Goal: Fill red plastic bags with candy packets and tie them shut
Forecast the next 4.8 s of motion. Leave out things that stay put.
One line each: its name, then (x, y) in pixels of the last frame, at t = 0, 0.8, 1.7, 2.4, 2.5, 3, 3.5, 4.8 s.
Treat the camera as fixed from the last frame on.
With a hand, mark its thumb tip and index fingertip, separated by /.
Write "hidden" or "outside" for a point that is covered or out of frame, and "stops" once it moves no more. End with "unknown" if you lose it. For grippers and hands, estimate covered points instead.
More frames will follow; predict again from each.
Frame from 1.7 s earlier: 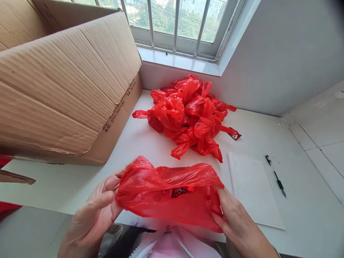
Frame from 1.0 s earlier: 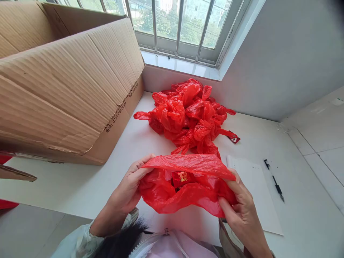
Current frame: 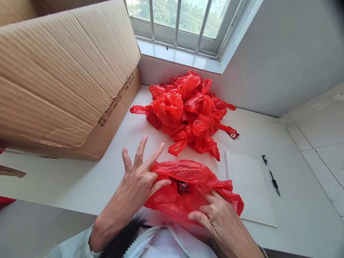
red plastic bag with candy: (185, 191) (183, 181) (183, 182) (183, 184) (183, 184) (184, 184) (182, 186) (178, 193)
red candy packet with white label: hidden (179, 176) (193, 171) (194, 176) (193, 178) (187, 176) (172, 175) hidden
left hand: (168, 181)/(154, 186) (158, 184)/(151, 190) (160, 186)/(168, 168) (150, 190)/(168, 174) (151, 190)/(168, 173) (153, 192)/(170, 174) (153, 193)/(168, 172) (121, 199)/(142, 186)
right hand: (191, 211)/(203, 227) (194, 183)/(191, 176) (199, 165)/(196, 172) (201, 169)/(196, 175) (201, 171)/(195, 176) (194, 169)/(188, 174) (197, 184)/(186, 170) (229, 201)/(228, 171)

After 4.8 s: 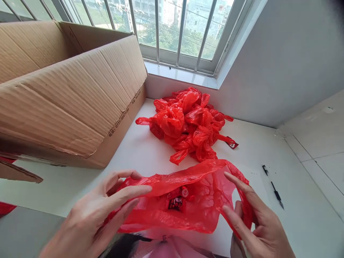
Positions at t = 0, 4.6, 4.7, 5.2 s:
red plastic bag with candy: (180, 199) (188, 202) (186, 206) (176, 218)
left hand: (128, 203)/(147, 191) (193, 230)/(183, 218) (197, 242)/(181, 229) (175, 202)/(179, 211)
right hand: (228, 208)/(227, 179) (200, 248)/(189, 208) (192, 246)/(185, 191) (191, 218)/(177, 180)

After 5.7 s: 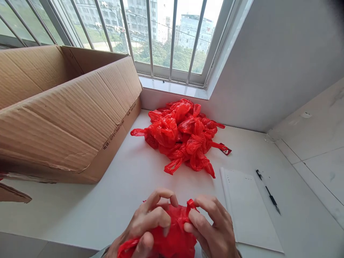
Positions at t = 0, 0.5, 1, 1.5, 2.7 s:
red plastic bag with candy: (173, 231) (181, 207) (176, 213) (179, 217) (172, 211)
left hand: (153, 239)/(169, 238) (133, 200)/(129, 217) (155, 224)/outside (176, 213)/(165, 222) (176, 222)/(168, 222)
right hand: (190, 222)/(187, 222) (213, 200)/(213, 207) (207, 193)/(200, 206) (203, 192)/(203, 207) (188, 228)/(187, 238)

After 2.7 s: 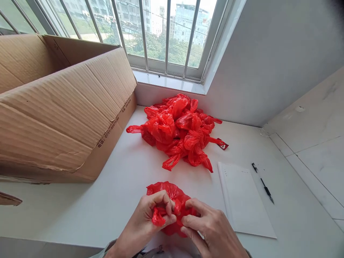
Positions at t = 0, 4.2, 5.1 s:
red plastic bag with candy: (171, 206) (187, 123) (187, 123)
red plastic bag with candy: (193, 143) (195, 153) (204, 159)
left hand: (175, 217)/(168, 217) (146, 187)/(152, 174) (159, 184)/(163, 191)
right hand: (187, 222)/(187, 232) (192, 170)/(192, 166) (219, 154)/(219, 152)

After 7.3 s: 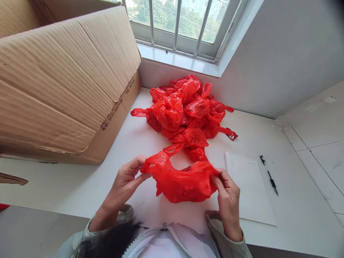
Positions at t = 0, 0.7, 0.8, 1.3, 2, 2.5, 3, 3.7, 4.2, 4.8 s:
red plastic bag with candy: (184, 183) (190, 189) (181, 194) (186, 198) (189, 190) (189, 190) (189, 181) (192, 186) stops
red polka-dot candy packet: hidden hidden hidden (187, 188) (187, 188) (187, 188) (187, 188) (200, 187) (202, 183) (204, 182)
left hand: (151, 170)/(150, 172) (160, 208)/(173, 218) (156, 215)/(166, 222) (148, 221)/(144, 211) (182, 199)/(179, 191) (165, 190)/(162, 191) (171, 197)/(178, 165) (173, 185)/(178, 183) (165, 185)/(169, 183) (173, 191)/(171, 186)
right hand: (214, 175)/(209, 175) (230, 210)/(226, 201) (190, 197)/(190, 201) (205, 223)/(214, 194) (194, 193)/(195, 183) (211, 195)/(211, 178) (196, 185)/(195, 187) (210, 185)/(208, 182) (212, 180)/(209, 181) (213, 179)/(210, 172)

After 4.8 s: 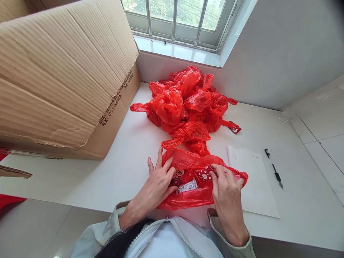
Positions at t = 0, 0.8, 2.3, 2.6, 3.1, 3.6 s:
red polka-dot candy packet: (204, 175) (202, 177) (185, 177) (185, 177) (181, 176) (185, 175)
left hand: (174, 184)/(172, 179) (176, 180)/(177, 175) (183, 184)/(179, 181) (180, 183)/(178, 179) (174, 176)/(179, 175) (180, 178)/(182, 175)
right hand: (214, 172)/(210, 166) (214, 172)/(209, 167) (197, 183)/(195, 181) (194, 190)/(191, 176) (201, 190)/(192, 188) (208, 190)/(196, 188)

